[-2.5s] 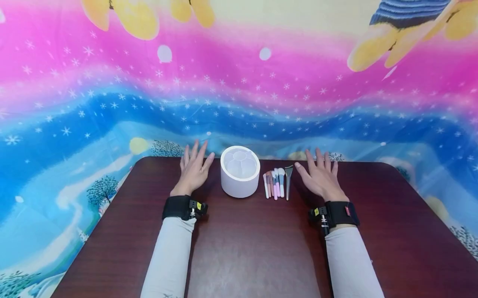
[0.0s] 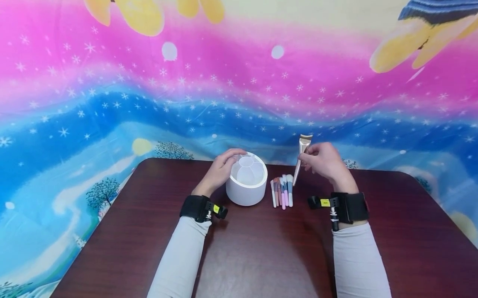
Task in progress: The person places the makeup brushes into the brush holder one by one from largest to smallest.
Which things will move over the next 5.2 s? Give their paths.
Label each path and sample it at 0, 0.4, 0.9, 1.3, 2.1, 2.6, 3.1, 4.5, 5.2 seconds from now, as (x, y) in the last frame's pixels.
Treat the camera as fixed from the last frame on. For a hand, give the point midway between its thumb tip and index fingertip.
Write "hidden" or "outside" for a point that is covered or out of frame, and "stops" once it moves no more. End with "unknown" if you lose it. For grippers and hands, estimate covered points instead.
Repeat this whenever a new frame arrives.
gold flat contour brush: (300, 157) (302, 151) (302, 144) (299, 140) (284, 142) (280, 144) (276, 146) (269, 155) (267, 159)
right hand: (304, 158) (305, 152) (304, 143) (302, 140) (286, 142) (282, 143) (278, 147) (270, 157) (269, 160)

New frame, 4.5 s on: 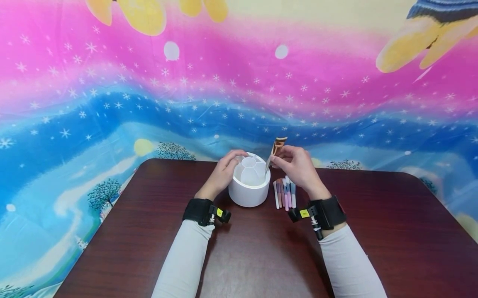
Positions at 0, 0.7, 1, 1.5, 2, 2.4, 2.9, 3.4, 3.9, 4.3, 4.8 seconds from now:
gold flat contour brush: (273, 156) (270, 160) (269, 160) (269, 161) (259, 160) stops
right hand: (274, 158) (272, 161) (270, 163) (270, 163) (270, 164) (273, 164) (284, 159) (291, 166) (298, 177) (299, 185) (300, 189)

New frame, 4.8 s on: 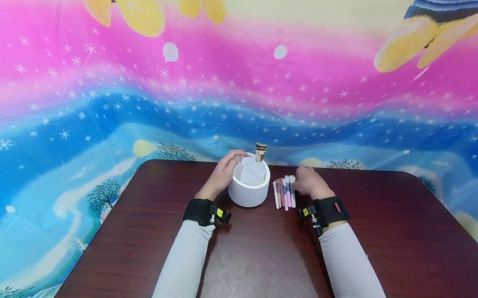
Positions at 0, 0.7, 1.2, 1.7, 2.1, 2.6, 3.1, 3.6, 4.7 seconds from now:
white fluffy brush with pale blue ferrule: (293, 191) (296, 192) (297, 191) (299, 184) (298, 180) (294, 173) (292, 170) (291, 161) (287, 154)
right hand: (299, 189) (300, 190) (301, 189) (303, 184) (303, 180) (296, 173) (294, 169) (293, 159) (290, 153)

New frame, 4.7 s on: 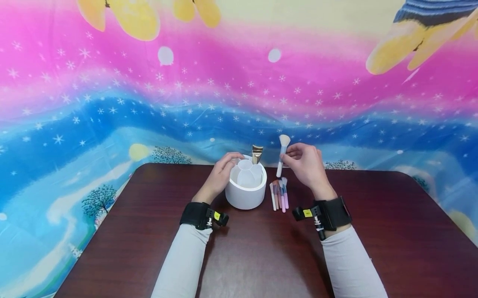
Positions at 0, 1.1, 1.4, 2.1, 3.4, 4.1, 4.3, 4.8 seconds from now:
white fluffy brush with pale blue ferrule: (282, 156) (277, 153) (276, 153) (273, 151) (268, 157) (265, 161) (265, 162) (264, 166)
right hand: (285, 154) (281, 152) (279, 151) (277, 150) (272, 155) (269, 160) stops

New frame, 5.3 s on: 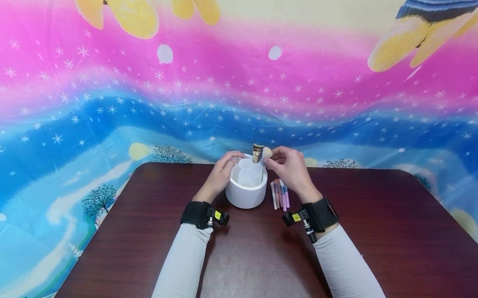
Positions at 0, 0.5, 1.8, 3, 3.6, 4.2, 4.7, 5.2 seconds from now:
right hand: (268, 158) (269, 156) (283, 151) (292, 171) (290, 186) stops

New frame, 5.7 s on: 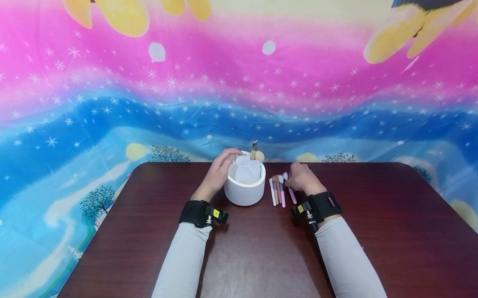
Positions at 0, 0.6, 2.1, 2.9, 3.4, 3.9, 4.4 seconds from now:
pink brush with pink-tipped bristles: (290, 188) (291, 185) (282, 170) (278, 164) (277, 162) (276, 159) (275, 156)
right hand: (293, 184) (296, 180) (284, 164) (281, 158) (281, 157) (280, 154) (279, 152)

